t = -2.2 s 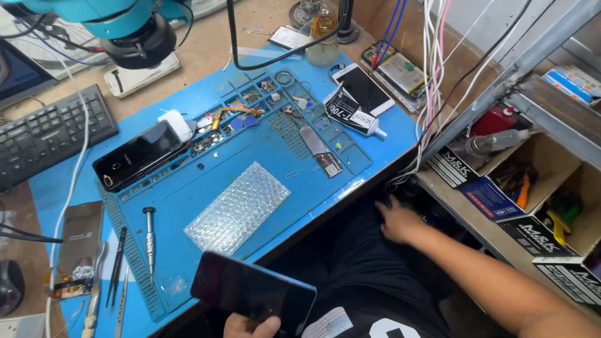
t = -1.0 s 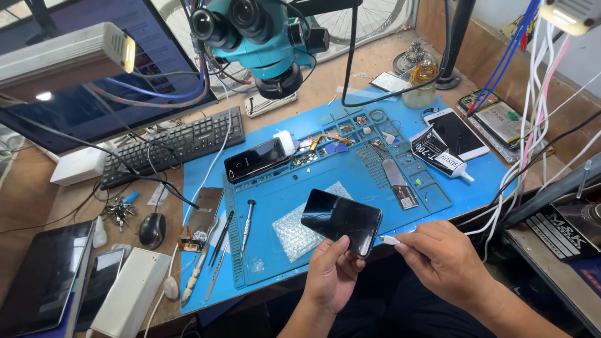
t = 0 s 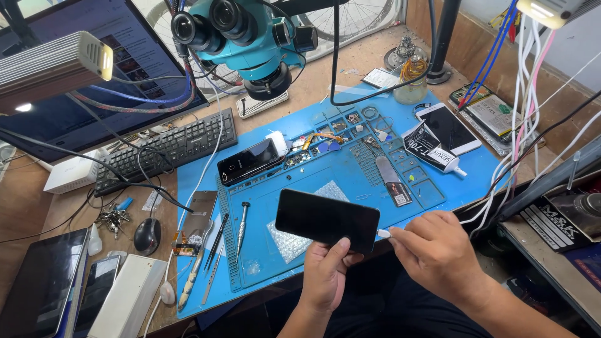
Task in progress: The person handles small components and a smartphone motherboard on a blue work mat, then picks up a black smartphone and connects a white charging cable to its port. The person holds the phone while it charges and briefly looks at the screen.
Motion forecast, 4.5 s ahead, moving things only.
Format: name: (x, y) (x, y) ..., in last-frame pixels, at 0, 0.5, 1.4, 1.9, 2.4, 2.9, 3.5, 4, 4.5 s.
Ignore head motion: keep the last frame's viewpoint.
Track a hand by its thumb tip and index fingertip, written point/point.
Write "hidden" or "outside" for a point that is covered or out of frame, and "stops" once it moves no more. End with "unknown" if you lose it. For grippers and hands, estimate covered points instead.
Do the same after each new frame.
black smartphone: (328, 221) (331, 223) (368, 192) (369, 183) (375, 182) (382, 183) (385, 186) (404, 180) (394, 185)
white charging cable: (385, 234) (385, 240) (393, 259) (386, 249) (388, 250) (394, 247) (395, 252) (400, 252) (394, 249)
left hand: (347, 239)/(352, 224) (353, 243)/(360, 234) (355, 219)/(345, 220) unknown
right hand: (392, 234)/(393, 234) (389, 240)/(391, 241) (410, 172)/(360, 182) (394, 172)/(352, 175) (391, 178)/(358, 174) (409, 168)/(363, 174) (411, 170)/(367, 175) (438, 170)/(388, 168) (420, 174)/(379, 169)

